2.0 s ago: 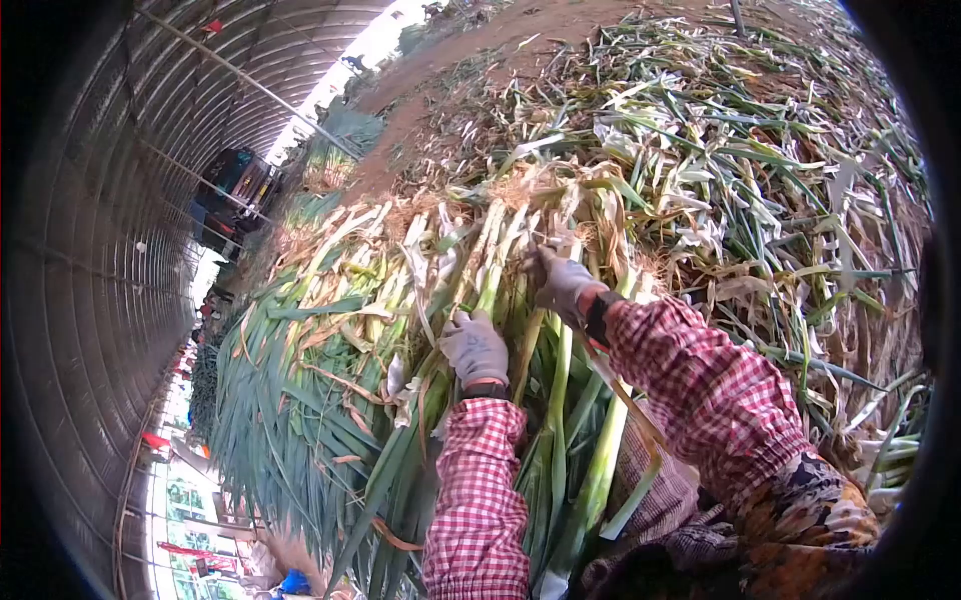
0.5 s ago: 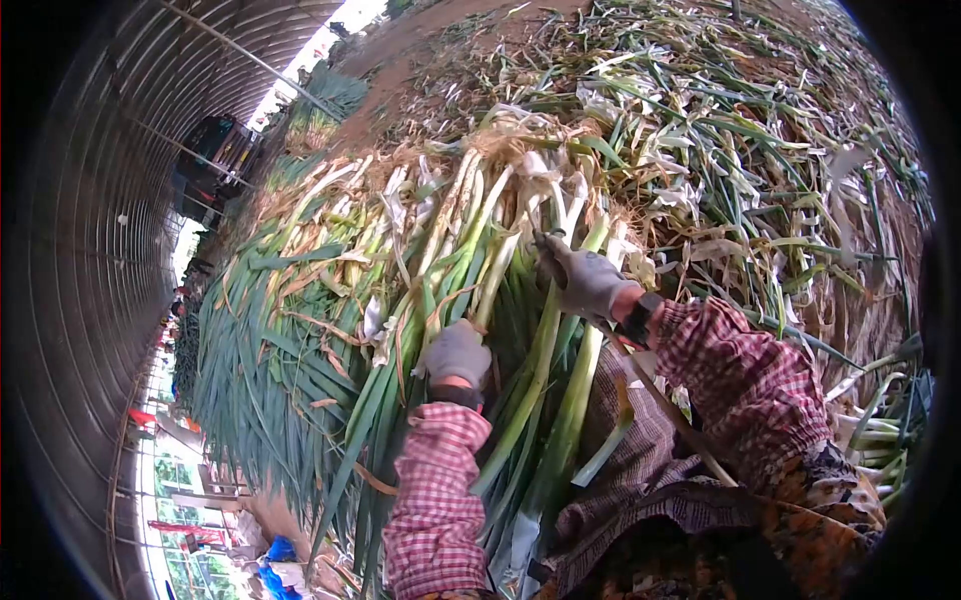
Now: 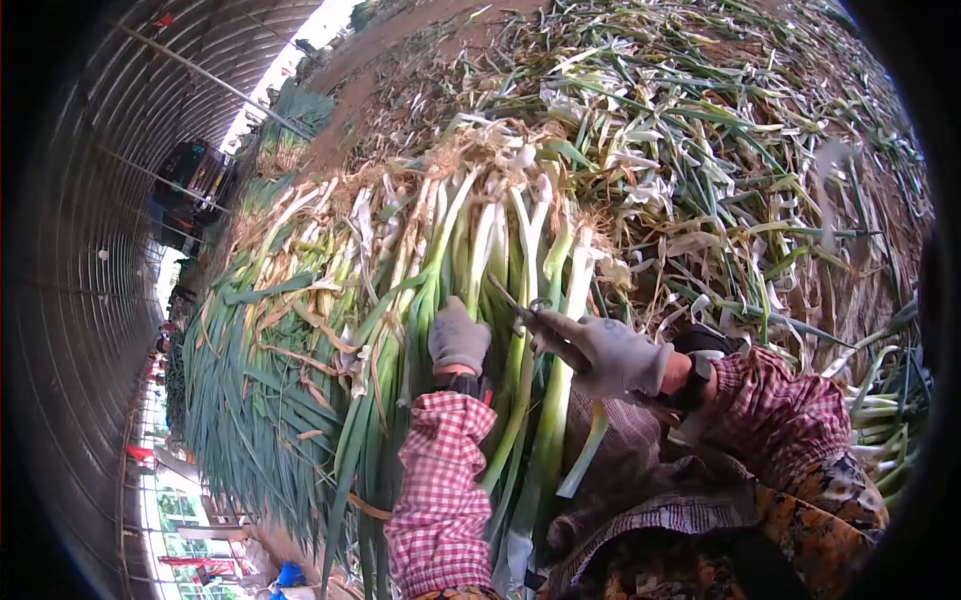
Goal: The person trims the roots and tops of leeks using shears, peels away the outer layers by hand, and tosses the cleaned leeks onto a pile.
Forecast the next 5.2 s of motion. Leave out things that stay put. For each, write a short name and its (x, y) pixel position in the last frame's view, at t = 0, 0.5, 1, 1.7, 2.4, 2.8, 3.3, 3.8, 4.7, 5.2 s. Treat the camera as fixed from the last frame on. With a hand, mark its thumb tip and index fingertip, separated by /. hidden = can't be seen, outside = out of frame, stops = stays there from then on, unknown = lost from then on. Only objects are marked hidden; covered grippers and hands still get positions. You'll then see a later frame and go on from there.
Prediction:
dark metal shears: (541, 325) (559, 372) (538, 357) (518, 381) (520, 382) (511, 286) (524, 374) (515, 269) (531, 350) (561, 268)
leek with curved white stem: (475, 292) (492, 326) (471, 303) (451, 333) (461, 320) (464, 316) (459, 314) (475, 333) (463, 274) hidden
left hand: (481, 324)/(459, 308) (494, 351)/(484, 340) (471, 332)/(450, 318) (440, 344)/(437, 342) (444, 290)/(450, 282) (466, 350)/(449, 344) (465, 344)/(444, 339) (482, 390)/(466, 376) (467, 300)/(466, 294) (504, 327)/(490, 323)
right hand: (579, 367)/(536, 308) (607, 420)/(565, 363) (580, 403)/(541, 339) (578, 425)/(522, 371) (576, 415)/(531, 364) (551, 336)/(513, 278) (578, 413)/(532, 356) (534, 310)/(503, 257) (567, 410)/(531, 333) (582, 310)/(561, 249)

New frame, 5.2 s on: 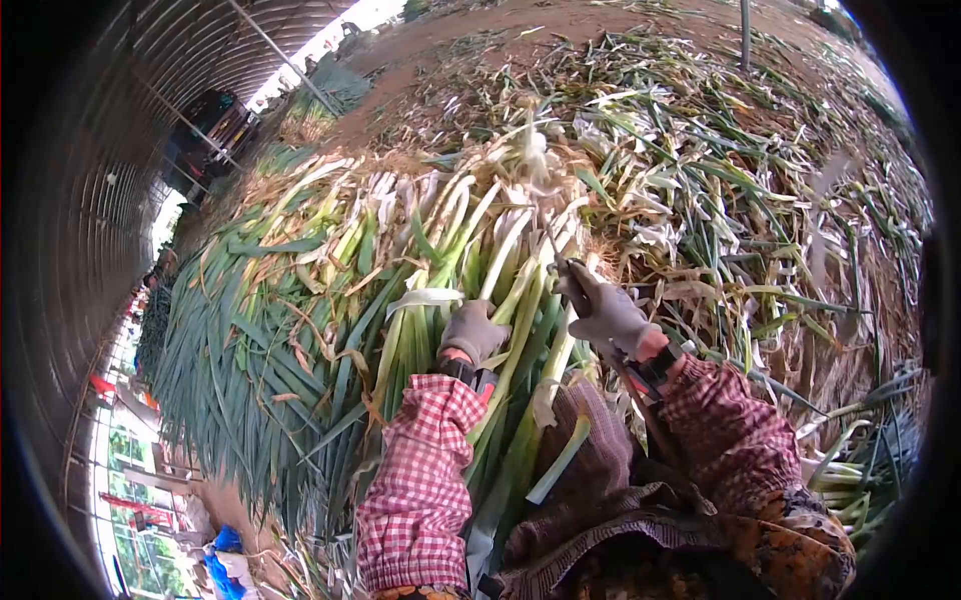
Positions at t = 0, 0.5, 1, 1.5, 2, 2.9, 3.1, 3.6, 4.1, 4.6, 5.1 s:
dark metal shears: (571, 282) (549, 378) (574, 267) (508, 341) (485, 265) (442, 312) (451, 259) (503, 362) (476, 319) (509, 316) (568, 273)
leek with straight pale stem: hidden hidden hidden hidden (447, 253) (398, 284) (404, 282) (448, 280) (419, 303) (434, 285) (482, 290)
left hand: (504, 328)/(490, 322) (463, 320)/(459, 309) (497, 334)/(474, 325) (525, 392)/(510, 404) (436, 279)/(432, 281) (402, 306)/(391, 303) (406, 307)/(394, 302) (474, 303)/(468, 301) (412, 328)/(401, 328) (445, 293)/(422, 289) (480, 329)/(464, 291)
right hand: (582, 324)/(573, 265) (584, 429)/(555, 369) (565, 315)/(563, 264) (555, 383)/(512, 331) (492, 305)/(477, 257) (478, 350)/(441, 303) (456, 288)/(452, 245) (543, 411)/(506, 345) (508, 359)/(479, 310) (546, 364)/(509, 301) (586, 311)/(567, 251)

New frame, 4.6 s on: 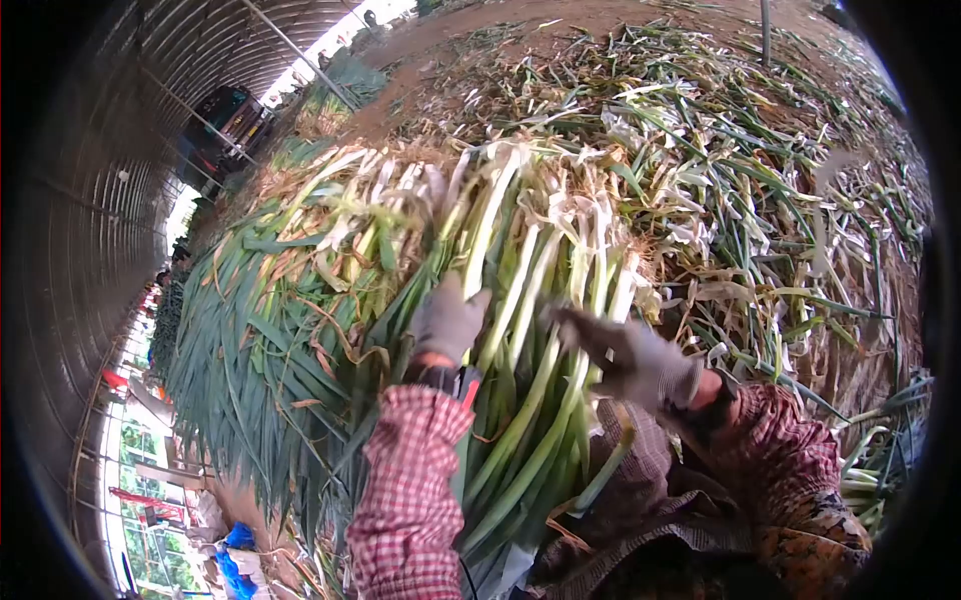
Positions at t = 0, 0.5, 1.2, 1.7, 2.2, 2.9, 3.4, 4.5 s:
dark metal shears: (563, 322) (621, 274) (647, 316) (638, 313) (638, 266) (544, 275) (534, 279) (508, 298)
leek with straight pale stem: (473, 285) (523, 290) hidden hidden hidden hidden hidden hidden
left hand: (486, 294)/(460, 289) (521, 333)/(503, 292) (591, 316)/(564, 309) (579, 281)/(567, 278) (515, 256)/(484, 261) (520, 277)/(516, 284) (471, 288)/(461, 284) (446, 280)/(435, 268)
right hand: (601, 375)/(565, 306) (639, 316)/(619, 252) (652, 369)/(654, 293) (659, 367)/(651, 294) (642, 302)/(640, 237) (585, 312)/(545, 258) (560, 323)/(531, 258) (545, 338)/(506, 277)

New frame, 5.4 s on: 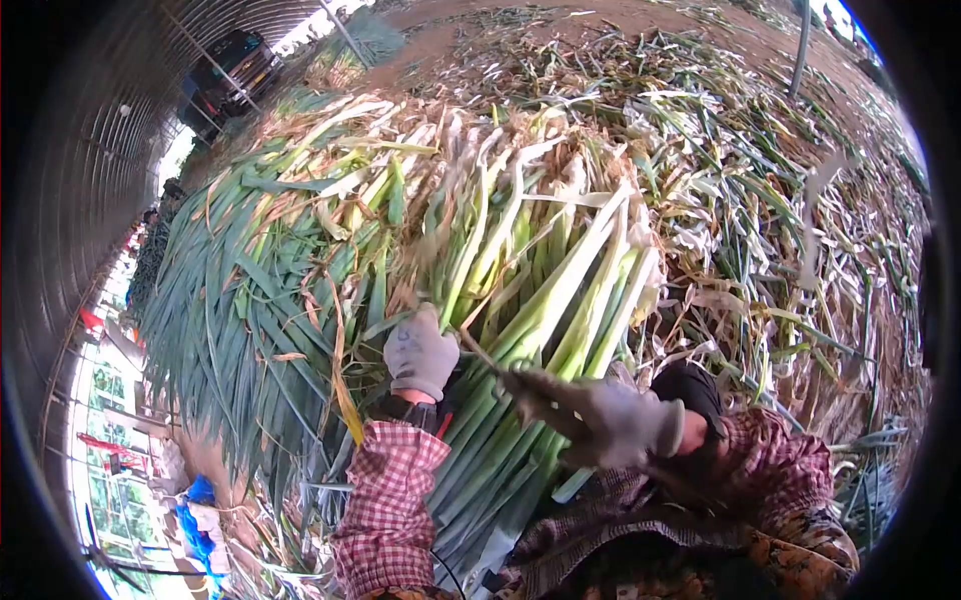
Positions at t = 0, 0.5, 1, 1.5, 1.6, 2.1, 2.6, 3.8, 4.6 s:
dark metal shears: (510, 381) (496, 268) (557, 255) (579, 265) stops
long slender leek: (447, 307) (428, 347) (381, 370) (416, 541) (310, 546) hidden hidden hidden hidden
bunch of loose leek leaves: hidden hidden hidden hidden hidden hidden (259, 295) (343, 194) hidden
left hand: (447, 332)/(435, 325) (425, 377)/(415, 364) (364, 458)/(361, 447) outside outside (228, 587)/(198, 583) (180, 340)/(178, 343) (289, 209)/(270, 196) (487, 278)/(463, 273)
right hand: (573, 441)/(529, 366) (508, 320)/(495, 260) (571, 300)/(573, 215) (631, 211)/(614, 189) (679, 194)/(684, 164) (609, 373)/(619, 279) (613, 346)/(629, 270) (619, 330)/(629, 259) (622, 299)/(626, 253)

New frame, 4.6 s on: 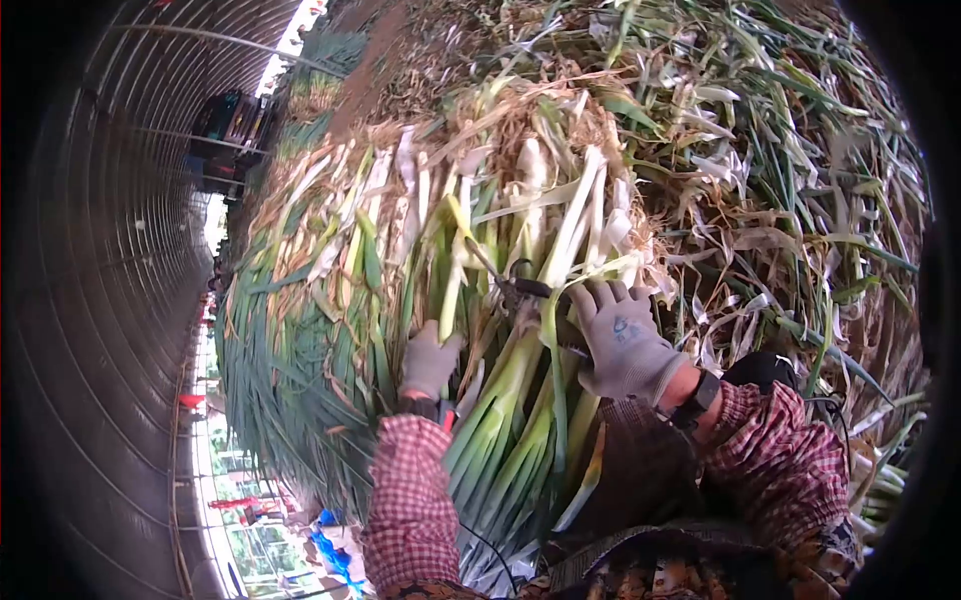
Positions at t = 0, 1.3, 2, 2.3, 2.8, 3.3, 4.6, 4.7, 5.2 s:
dark metal shears: (526, 297) (500, 297) (526, 326) (524, 280) (523, 259) (464, 328) (487, 382) (481, 369) (491, 374)
thick leek with green leaves: hidden hidden hidden hidden hidden hidden (339, 287) (338, 289) (389, 363)
left hand: (458, 332)/(438, 330) (480, 353)/(478, 352) (467, 303)/(444, 291) (462, 308)/(445, 301) (456, 340)/(445, 339) (434, 300)/(406, 293) (388, 304)/(360, 293) (391, 306)/(362, 293) (433, 366)/(407, 350)
right hand: (582, 350)/(581, 288) (536, 368)/(494, 305) (552, 392)/(507, 330) (524, 322)/(501, 275) (536, 330)/(495, 260) (481, 376)/(445, 318) (516, 445)/(478, 365) (506, 428)/(470, 352) (519, 439)/(480, 368)

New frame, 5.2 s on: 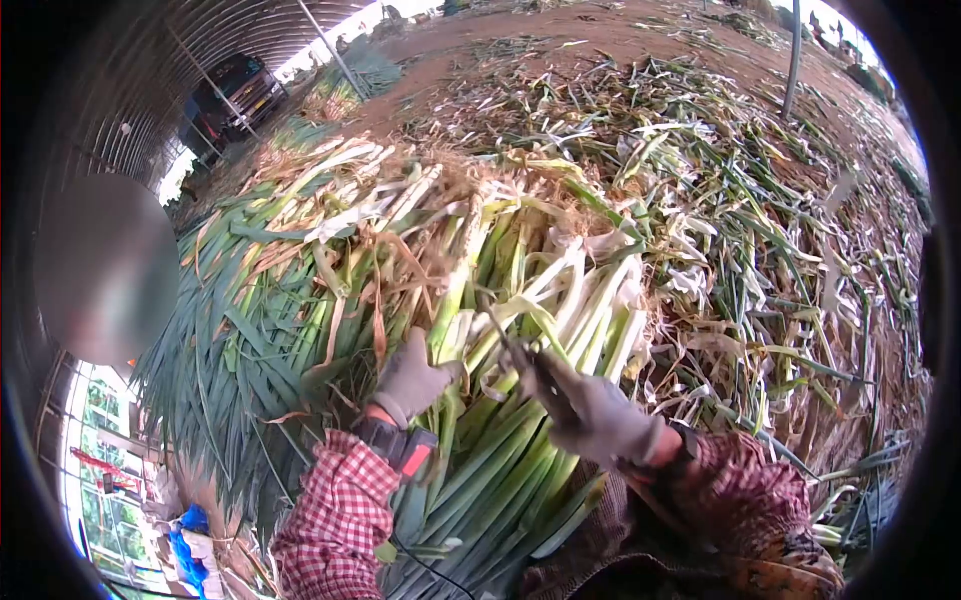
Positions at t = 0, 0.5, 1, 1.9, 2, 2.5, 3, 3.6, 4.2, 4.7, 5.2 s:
dark metal shears: (533, 371) (518, 397) (503, 403) (538, 339) (545, 323) (438, 322) (523, 366) (542, 323) (520, 412) (535, 374) (528, 383)
thick leek with green leaves: (443, 330) (432, 370) (414, 334) (365, 376) (414, 368) (486, 360) stops
leek with ragged outer skin: hidden hidden hidden hidden hidden (390, 292) (385, 290) (449, 315) (459, 328) (440, 315) (453, 335)
left hand: (455, 360)/(423, 340) (423, 391)/(424, 387) (404, 369)/(394, 349) (374, 406)/(363, 371) (411, 390)/(408, 371) (389, 300)/(372, 301) (402, 287)/(380, 292) (425, 288)/(409, 289) (455, 366)/(432, 352) (438, 347)/(418, 337) (405, 343)/(402, 329)
right hand: (563, 429)/(540, 355) (554, 443)/(523, 372) (537, 465)/(513, 389) (555, 390)/(531, 315) (554, 397)/(527, 315) (479, 349)/(449, 312) (572, 411)/(526, 354) (566, 369)/(542, 311) (559, 463)/(533, 387) (548, 431)/(527, 355) (566, 440)/(535, 385)

